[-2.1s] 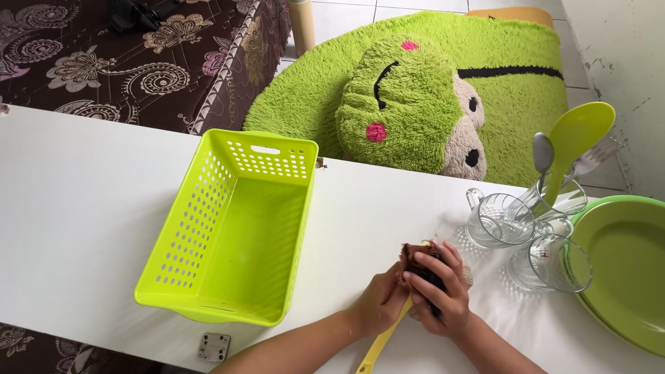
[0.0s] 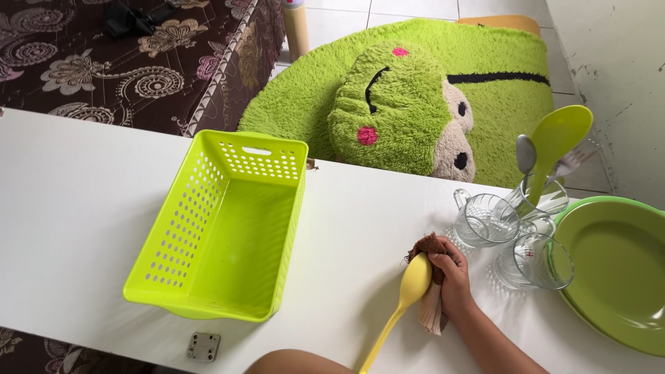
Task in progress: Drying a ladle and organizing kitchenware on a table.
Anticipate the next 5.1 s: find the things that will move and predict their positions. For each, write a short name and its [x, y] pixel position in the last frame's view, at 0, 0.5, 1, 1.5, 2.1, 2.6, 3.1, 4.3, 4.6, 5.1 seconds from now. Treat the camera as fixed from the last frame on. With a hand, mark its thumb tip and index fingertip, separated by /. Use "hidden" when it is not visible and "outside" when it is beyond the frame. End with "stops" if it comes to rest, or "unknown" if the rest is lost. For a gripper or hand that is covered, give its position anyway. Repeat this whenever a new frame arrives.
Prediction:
yellow plastic ladle: [403, 303] [390, 295] [401, 293] [402, 293] [406, 292] [404, 307] [394, 313] [406, 308] stops
brown cloth: [432, 280] [428, 281] [432, 273] [438, 262] [437, 266] [433, 278] [420, 265] [435, 273] stops
left hand: outside [415, 276]/[410, 254] [420, 274]/[431, 260] [415, 270]/[427, 263] [409, 261]/[426, 259] [420, 280]/[433, 278] [407, 267]/[426, 246] [419, 274]/[418, 289] [422, 282]/[414, 295] [422, 283]/[422, 290]
right hand: [434, 256]/[424, 245] [423, 256]/[416, 242] [434, 250]/[429, 237] [438, 247]/[432, 230] [439, 255]/[431, 237] [431, 268]/[426, 249] [416, 282]/[409, 254] [430, 258]/[419, 245] [439, 258]/[427, 247] [440, 262]/[427, 251]

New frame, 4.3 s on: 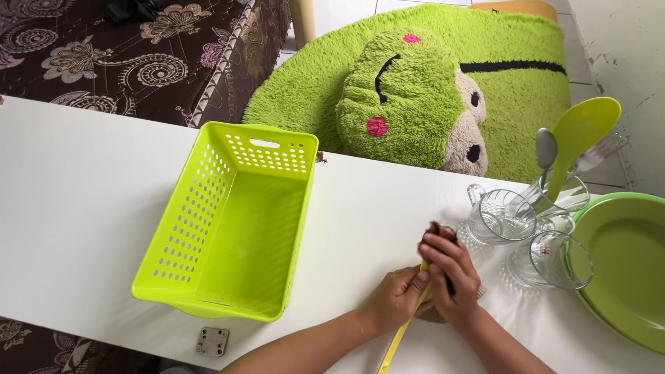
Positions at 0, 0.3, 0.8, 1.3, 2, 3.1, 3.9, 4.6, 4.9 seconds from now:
yellow plastic ladle: [412, 306] [416, 305] [417, 304] [418, 307] [422, 302] [415, 293] [406, 288] stops
brown cloth: [444, 272] [444, 273] [444, 272] [437, 271] [445, 276] [433, 281] [427, 279] [420, 273] [424, 265]
left hand: [427, 272]/[425, 287] [430, 281]/[422, 293] [431, 282]/[429, 289] [428, 278]/[429, 286] [426, 282]/[425, 291] [406, 268]/[417, 280] [407, 264]/[423, 255] [398, 262]/[415, 253] [399, 260]/[416, 250]
right hand: [440, 256]/[428, 243] [448, 257]/[436, 245] [448, 260]/[436, 249] [439, 262]/[426, 250] [450, 256]/[437, 242] [432, 265]/[420, 242] [418, 273]/[411, 249] [410, 276]/[399, 253] [414, 259]/[409, 232]

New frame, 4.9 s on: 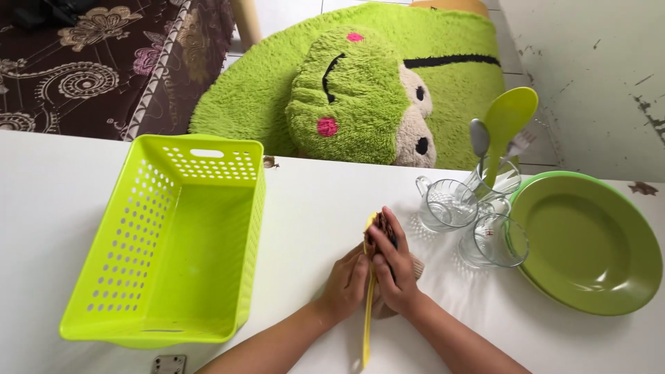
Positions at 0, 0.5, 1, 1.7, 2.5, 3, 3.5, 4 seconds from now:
yellow plastic ladle: [371, 283] [371, 284] [379, 284] [387, 293] [365, 286] [374, 287] [383, 294] [387, 298]
brown cloth: [389, 260] [394, 271] [398, 263] [406, 269] [399, 278] [404, 278] [410, 273] [409, 275]
left hand: [365, 258]/[381, 245] [373, 259]/[384, 242] [383, 260]/[396, 240] [384, 265]/[398, 254] [356, 246]/[372, 268] [366, 259]/[376, 278] [382, 266]/[388, 282] [387, 270]/[394, 277]
right hand: [379, 254]/[371, 229] [378, 277]/[366, 252] [391, 267]/[381, 244] [408, 244]/[395, 226] [393, 255]/[384, 232] [400, 254]/[393, 228] [411, 245]/[398, 225] [407, 252]/[394, 235]

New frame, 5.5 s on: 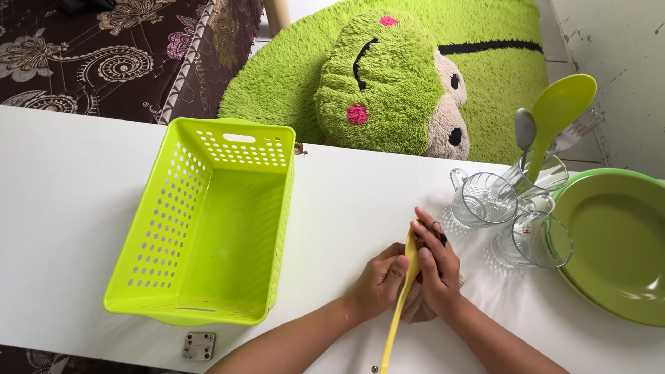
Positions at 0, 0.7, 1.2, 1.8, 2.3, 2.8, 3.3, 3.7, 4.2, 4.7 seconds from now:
yellow plastic ladle: [405, 289] [404, 285] [401, 285] [408, 294] [392, 283] [395, 286] [408, 294] [408, 298] [409, 291] [391, 284]
left hand: [404, 257]/[417, 272] [396, 262]/[417, 255] [401, 270]/[423, 263] [417, 274]/[425, 271] [389, 246]/[410, 250] [397, 252]/[408, 263] [414, 265]/[418, 271] [417, 271]/[416, 275] [417, 271]/[414, 274] [393, 244]/[408, 249]
right hand: [424, 251]/[413, 227] [412, 252]/[404, 226] [412, 258]/[406, 231] [428, 247]/[419, 219] [410, 256]/[403, 228] [419, 248]/[410, 224] [429, 241]/[414, 224] [427, 238]/[408, 227] [432, 233]/[412, 219] [406, 251]/[396, 230]

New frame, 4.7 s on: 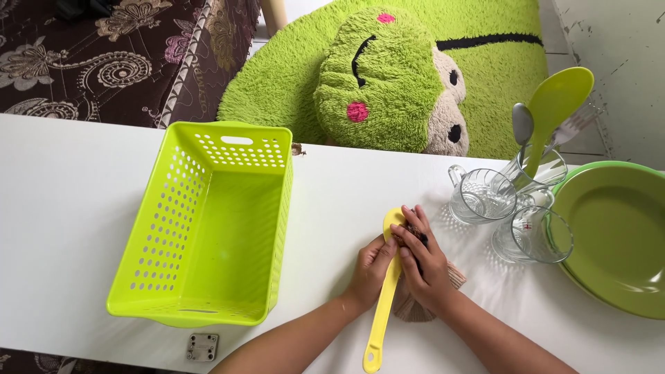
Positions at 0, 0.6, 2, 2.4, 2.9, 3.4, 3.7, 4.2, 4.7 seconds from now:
yellow plastic ladle: [390, 283] [400, 284] [402, 289] [398, 284] [404, 286] [398, 286] [385, 277] [392, 284] [393, 285]
brown cloth: [420, 276] [424, 276] [432, 277] [427, 278] [443, 266] [429, 264] [416, 277] [421, 281] [421, 282]
left hand: [392, 242]/[407, 247] [401, 257]/[412, 259] [411, 263]/[413, 271] [407, 258]/[409, 270] [411, 261]/[417, 272] [399, 255]/[408, 269] [380, 235]/[400, 241] [395, 246]/[409, 255] [394, 249]/[409, 257]
right hand: [405, 249]/[394, 229] [414, 247]/[406, 223] [440, 230]/[431, 228] [432, 247]/[421, 221] [462, 216]/[442, 220] [429, 250]/[436, 225] [407, 252]/[404, 235] [437, 240]/[426, 220] [434, 237]/[424, 215]

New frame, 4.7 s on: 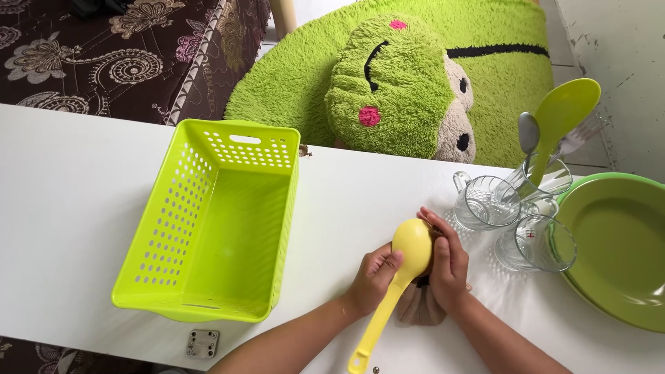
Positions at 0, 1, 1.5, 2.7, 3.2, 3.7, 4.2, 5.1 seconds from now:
yellow plastic ladle: [396, 288] [397, 292] [399, 294] [403, 299] [403, 293] [393, 290] [392, 285] [399, 292]
brown cloth: [424, 286] [425, 287] [427, 287] [434, 288] [430, 282] [428, 272] [425, 262] [428, 275]
left hand: [398, 251]/[413, 260] [404, 256]/[410, 266] [407, 256]/[412, 266] [415, 265]/[413, 275] [415, 268]/[414, 275] [408, 253]/[409, 258] [396, 243]/[403, 228] [404, 260]/[412, 258]
right hand: [438, 241]/[429, 219] [417, 254]/[410, 234] [418, 260]/[408, 237] [424, 255]/[412, 233] [439, 247]/[428, 226] [414, 260]/[431, 254] [419, 247]/[428, 212] [431, 251]/[423, 235]

